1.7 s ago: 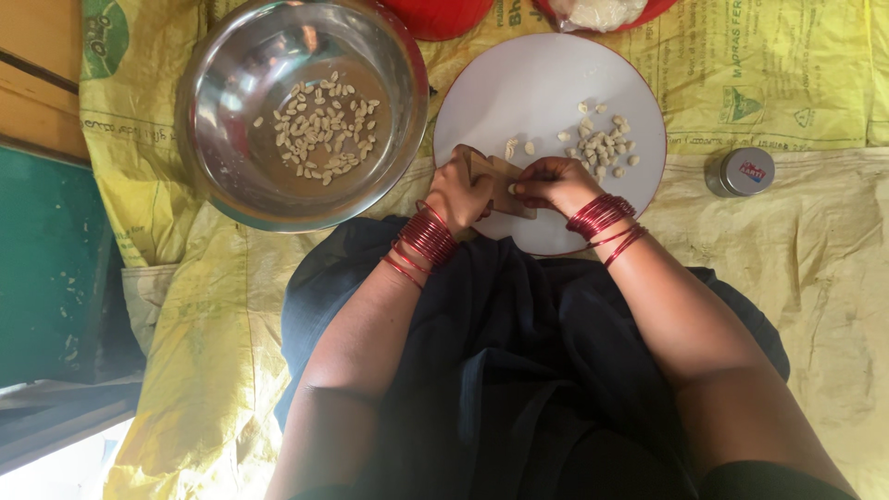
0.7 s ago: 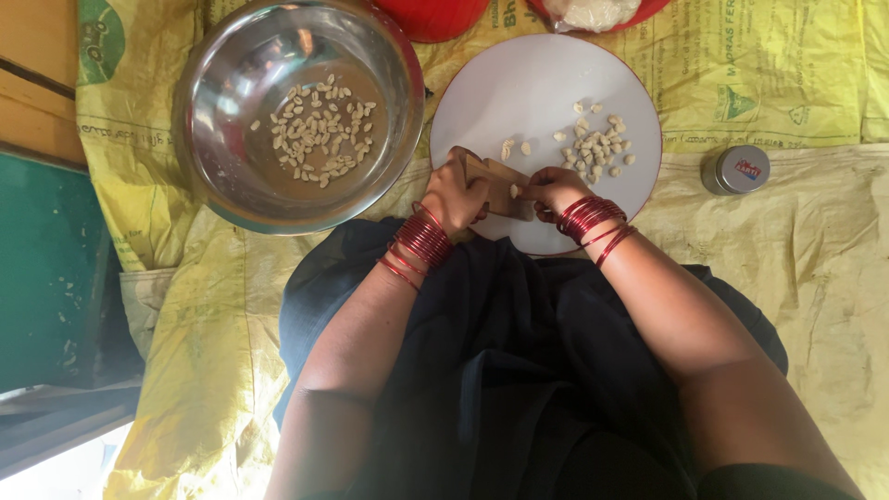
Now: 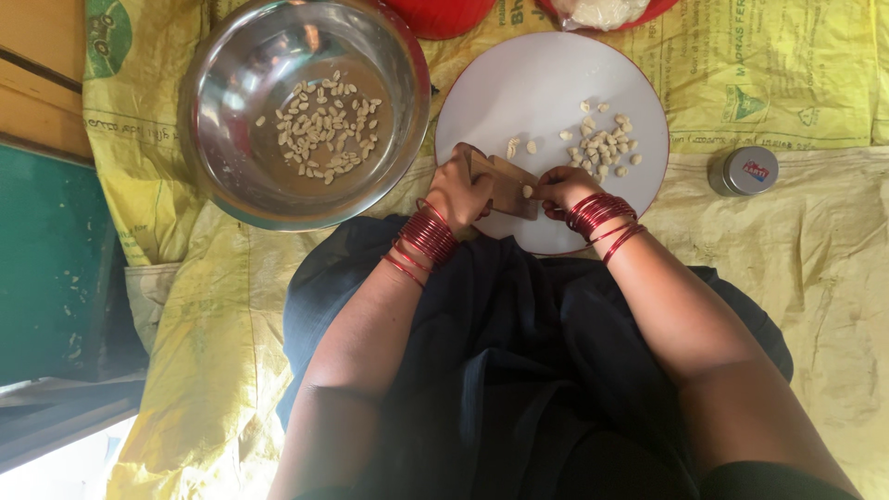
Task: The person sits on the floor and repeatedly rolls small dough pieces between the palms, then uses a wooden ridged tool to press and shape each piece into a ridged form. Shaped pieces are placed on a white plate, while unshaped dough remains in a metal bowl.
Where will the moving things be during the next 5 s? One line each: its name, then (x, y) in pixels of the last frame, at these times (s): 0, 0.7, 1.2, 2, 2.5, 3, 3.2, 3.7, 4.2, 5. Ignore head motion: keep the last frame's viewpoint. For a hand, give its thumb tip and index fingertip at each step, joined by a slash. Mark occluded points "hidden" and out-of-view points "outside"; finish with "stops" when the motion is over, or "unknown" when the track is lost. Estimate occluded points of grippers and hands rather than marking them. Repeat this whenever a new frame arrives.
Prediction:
small dough piece: (528, 192) (541, 174) (527, 184) (515, 189) (523, 193) (545, 166) (528, 144) (528, 102) stops
right hand: (525, 191)/(539, 193) (552, 160)/(542, 163) (529, 184)/(527, 177) (518, 189)/(527, 189) (527, 192)/(535, 192) (554, 163)/(551, 162) (563, 143)/(550, 147) (639, 124)/(622, 137) (584, 189)/(593, 183) (537, 189)/(533, 181)

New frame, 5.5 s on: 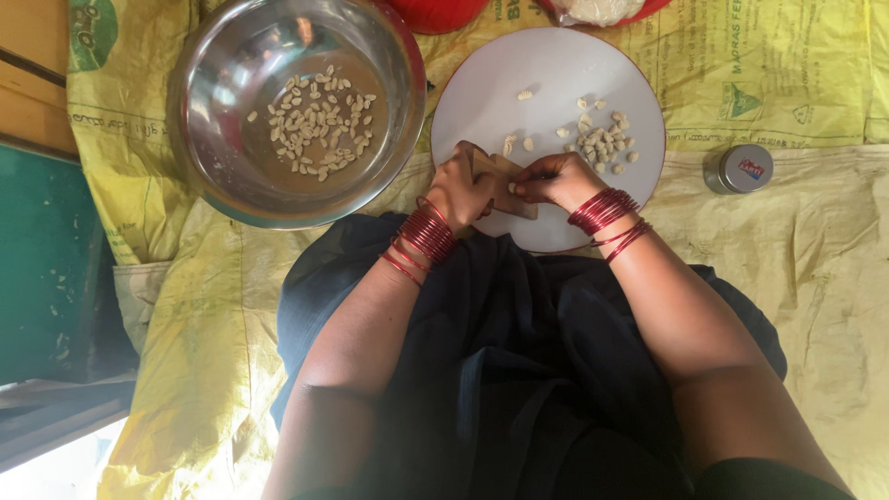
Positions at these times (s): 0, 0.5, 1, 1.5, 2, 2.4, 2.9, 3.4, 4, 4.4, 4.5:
small dough piece: (511, 187) (508, 184) (517, 186) (524, 190) (531, 186) (540, 186) (520, 140) stops
small dough piece: hidden hidden hidden hidden hidden hidden hidden hidden (531, 176) (509, 186) (509, 185)
right hand: (521, 191)/(518, 182) (514, 185)/(517, 181) (518, 184)/(527, 185) (527, 187)/(532, 186) (540, 173)/(535, 176) (540, 175)/(540, 172) (598, 131)/(598, 124) (575, 173)/(589, 165) (536, 177)/(533, 169) (518, 188)/(515, 181) (516, 187)/(514, 180)

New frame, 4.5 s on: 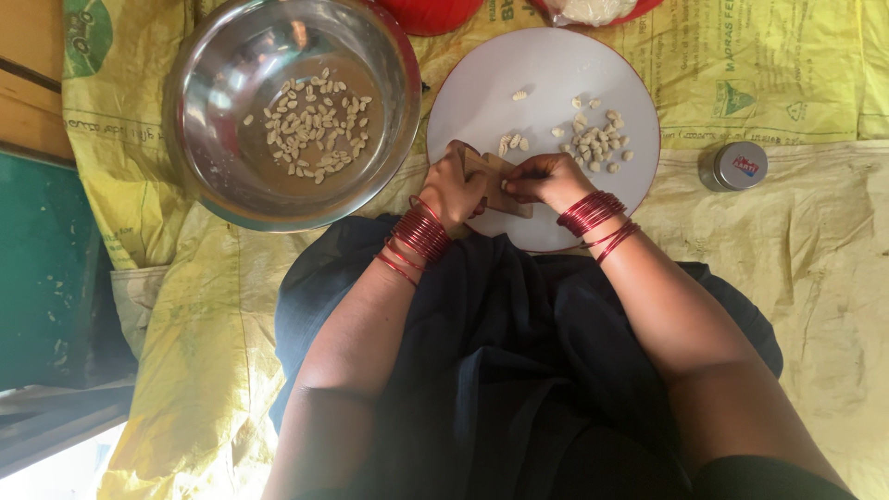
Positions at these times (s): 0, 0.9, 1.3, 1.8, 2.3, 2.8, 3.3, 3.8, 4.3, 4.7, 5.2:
small dough piece: (504, 185) (504, 182) (511, 183) (517, 186) (529, 192) (529, 189) (517, 154) stops
small dough piece: hidden hidden hidden hidden hidden hidden hidden hidden (549, 168) (528, 169) (541, 177)
right hand: (512, 187)/(510, 180) (509, 180)/(511, 181) (515, 182)/(518, 185) (520, 185)/(524, 185) (537, 185)/(534, 179) (530, 187)/(529, 182) (550, 154)/(547, 145) (585, 169)/(592, 163) (550, 177)/(548, 166) (537, 169)/(529, 161) (542, 180)/(542, 171)

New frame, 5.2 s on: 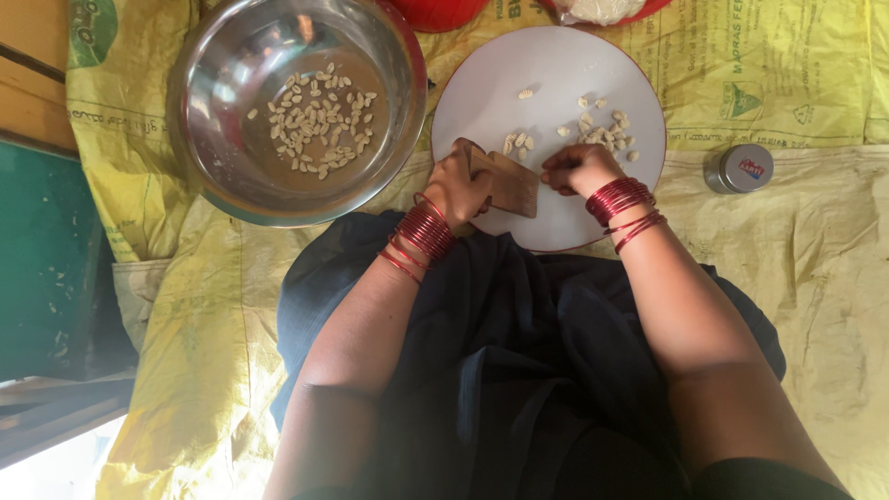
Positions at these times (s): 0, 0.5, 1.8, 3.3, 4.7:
small dough piece: (545, 176) (553, 192) (514, 173) (531, 176) hidden
right hand: (546, 179)/(546, 170) (552, 195)/(567, 194) (516, 176)/(517, 176) (534, 175)/(535, 174) (587, 162)/(596, 160)

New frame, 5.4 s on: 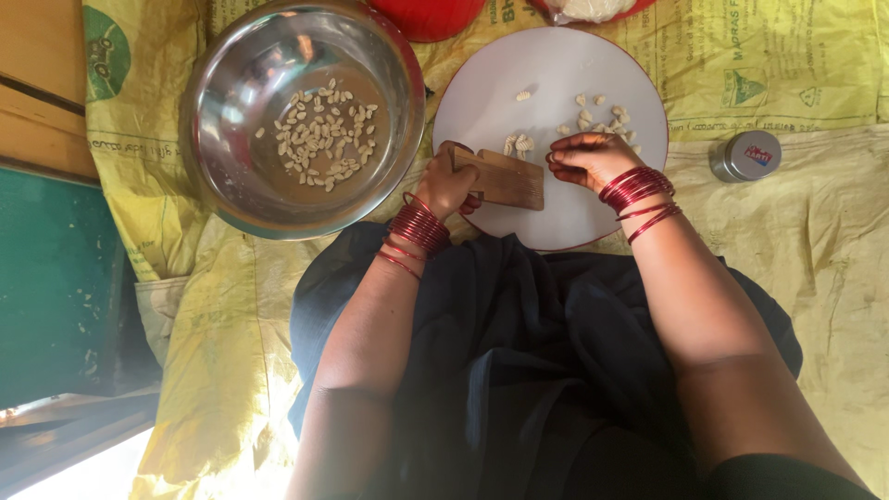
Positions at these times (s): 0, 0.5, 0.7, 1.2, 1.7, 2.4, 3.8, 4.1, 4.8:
small dough piece: (551, 157) (513, 180) (509, 179) (511, 179) (520, 180) (533, 185) (481, 117) stops
right hand: (559, 153)/(554, 146) (518, 182)/(519, 175) (513, 182)/(516, 174) (513, 177)/(522, 178) (523, 180)/(530, 180) (536, 183)/(538, 182) (645, 110)/(635, 109) (622, 107)/(618, 109) (611, 106)/(602, 125)

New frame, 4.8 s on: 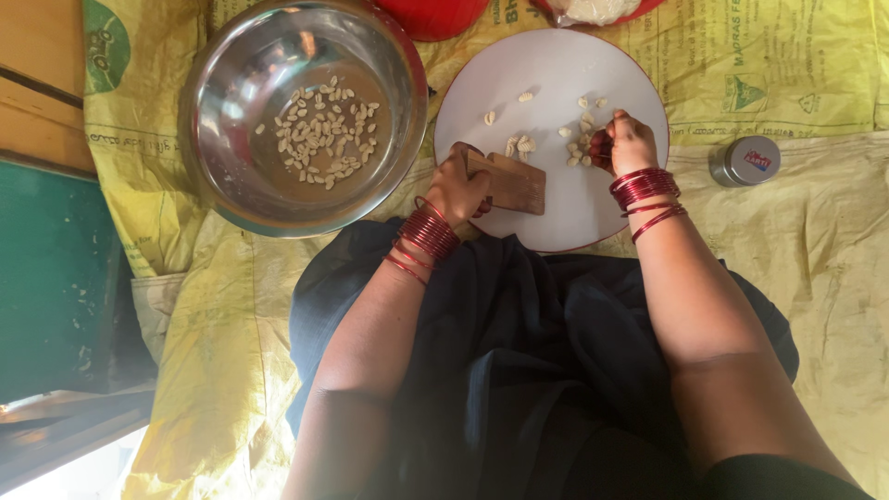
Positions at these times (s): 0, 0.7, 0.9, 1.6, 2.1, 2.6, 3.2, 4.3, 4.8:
small dough piece: hidden hidden (561, 165) (521, 182) (523, 182) (527, 185) (555, 181) (528, 122) (528, 122)
right hand: (618, 110)/(608, 129) (576, 178)/(573, 167) (562, 171)/(560, 162) (524, 184)/(523, 177) (521, 181)/(532, 186) (527, 185)/(536, 190) (553, 165)/(544, 175) (617, 147)/(622, 147) (597, 165)/(606, 161)

